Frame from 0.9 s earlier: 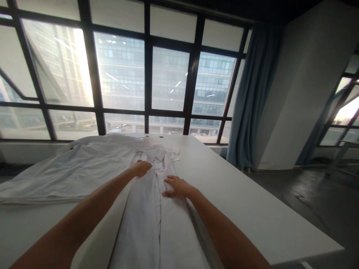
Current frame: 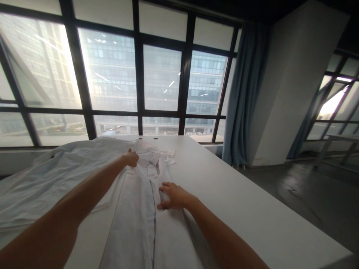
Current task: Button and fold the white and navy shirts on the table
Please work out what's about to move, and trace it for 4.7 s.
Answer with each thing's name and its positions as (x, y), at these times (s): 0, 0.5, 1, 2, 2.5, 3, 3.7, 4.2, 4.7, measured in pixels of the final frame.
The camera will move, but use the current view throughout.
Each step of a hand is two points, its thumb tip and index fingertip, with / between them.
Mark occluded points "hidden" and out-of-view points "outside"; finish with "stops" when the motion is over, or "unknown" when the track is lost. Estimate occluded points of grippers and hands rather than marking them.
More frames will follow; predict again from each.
white button-up shirt: (149, 209) (148, 210) (151, 209) (149, 208) (144, 210) (143, 214) (154, 219) (153, 219) (150, 225)
left hand: (133, 164)/(133, 165) (137, 163)/(137, 163) (134, 167)/(134, 163) (145, 178)/(145, 171) (134, 268)/(139, 241) (134, 268)/(134, 266) (123, 227)/(136, 212) (120, 238)/(133, 224) (106, 256)/(127, 240)
right hand: (158, 211)/(158, 189) (158, 205)/(159, 186) (155, 207)/(159, 187) (157, 188)/(160, 178) outside/(156, 246) outside/(167, 261) (179, 194)/(171, 188) (183, 225)/(165, 196) (188, 227)/(176, 222)

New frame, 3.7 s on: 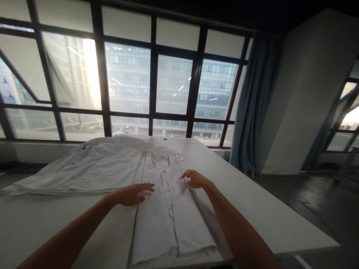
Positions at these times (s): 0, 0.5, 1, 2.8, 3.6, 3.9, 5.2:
white button-up shirt: (167, 200) (167, 198) (166, 200) (158, 183) (158, 184) (159, 182) (159, 187)
left hand: (145, 201)/(154, 193) (144, 207)/(152, 200) (137, 213)/(150, 206) (142, 164)/(142, 165) (153, 193)/(152, 183) (161, 201)/(162, 188) (155, 180)/(156, 173)
right hand: (188, 184)/(181, 179) (191, 204)/(176, 183) (195, 207)/(185, 203) (172, 166)/(174, 163) (166, 198)/(165, 184) (163, 193)/(163, 181) (157, 180)/(160, 171)

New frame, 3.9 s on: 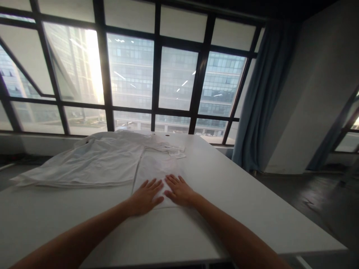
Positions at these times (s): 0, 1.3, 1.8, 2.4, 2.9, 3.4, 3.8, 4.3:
white button-up shirt: (161, 179) (161, 184) (163, 184) (183, 179) (219, 169) (228, 165) stops
white long-sleeved shirt: (93, 161) (93, 161) (93, 161) (93, 161) (93, 161) (93, 161) (91, 161) (117, 182)
left hand: (163, 198)/(164, 185) (157, 177)/(158, 170) (152, 184)/(154, 175) (147, 178)/(148, 170) (145, 179)/(144, 173) (135, 177)/(133, 175) (131, 163)/(132, 166) (172, 192)/(169, 200)
right hand: (165, 190)/(165, 178) (160, 177)/(162, 168) (166, 188)/(165, 178) (176, 192)/(174, 180) (206, 175)/(206, 170) (216, 170)/(216, 167) (216, 169)/(217, 165) (193, 171)/(192, 164)

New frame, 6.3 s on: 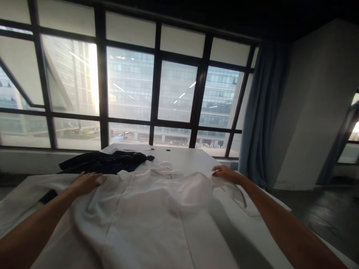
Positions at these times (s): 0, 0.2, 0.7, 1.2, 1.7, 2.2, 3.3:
white long-sleeved shirt: (149, 220) (162, 212) (165, 219) (168, 237) (167, 258) (162, 216) (164, 214)
left hand: (98, 181)/(101, 176) (109, 169)/(108, 168) (131, 174)/(132, 170) (141, 233)/(148, 209) (148, 219)/(141, 226) (148, 178)/(154, 176) (146, 170)/(148, 170)
right hand: (214, 174)/(212, 174) (243, 167)/(243, 167) (195, 180)/(193, 178) (194, 225)/(188, 202) (188, 215)/(197, 216) (170, 171)/(173, 171) (180, 173)/(176, 172)

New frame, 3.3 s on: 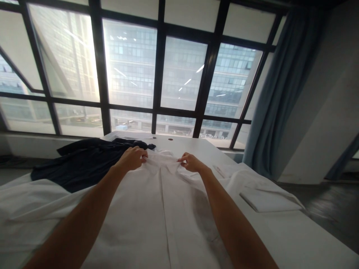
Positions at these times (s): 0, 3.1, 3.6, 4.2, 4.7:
white long-sleeved shirt: (163, 205) (164, 220) (162, 215) (163, 201) (162, 204)
right hand: (182, 164)/(177, 163) (220, 181)/(227, 181) (219, 182)/(220, 175) (181, 162)/(174, 160) (182, 161)/(182, 159)

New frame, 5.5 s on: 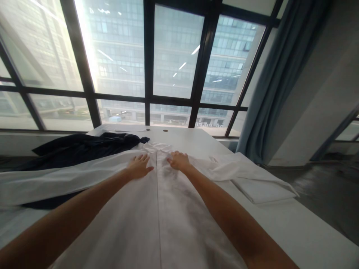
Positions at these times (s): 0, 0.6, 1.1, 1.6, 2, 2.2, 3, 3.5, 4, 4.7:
white long-sleeved shirt: (157, 205) (158, 206) (159, 208) (160, 209) (160, 209) (159, 211) stops
left hand: (152, 166)/(151, 157) (155, 169)/(157, 170) unknown
right hand: (167, 159)/(171, 154) (157, 170)/(161, 169) (158, 173)/(160, 171) (163, 169)/(161, 170) (160, 168)/(159, 168) (160, 168)/(159, 169) stops

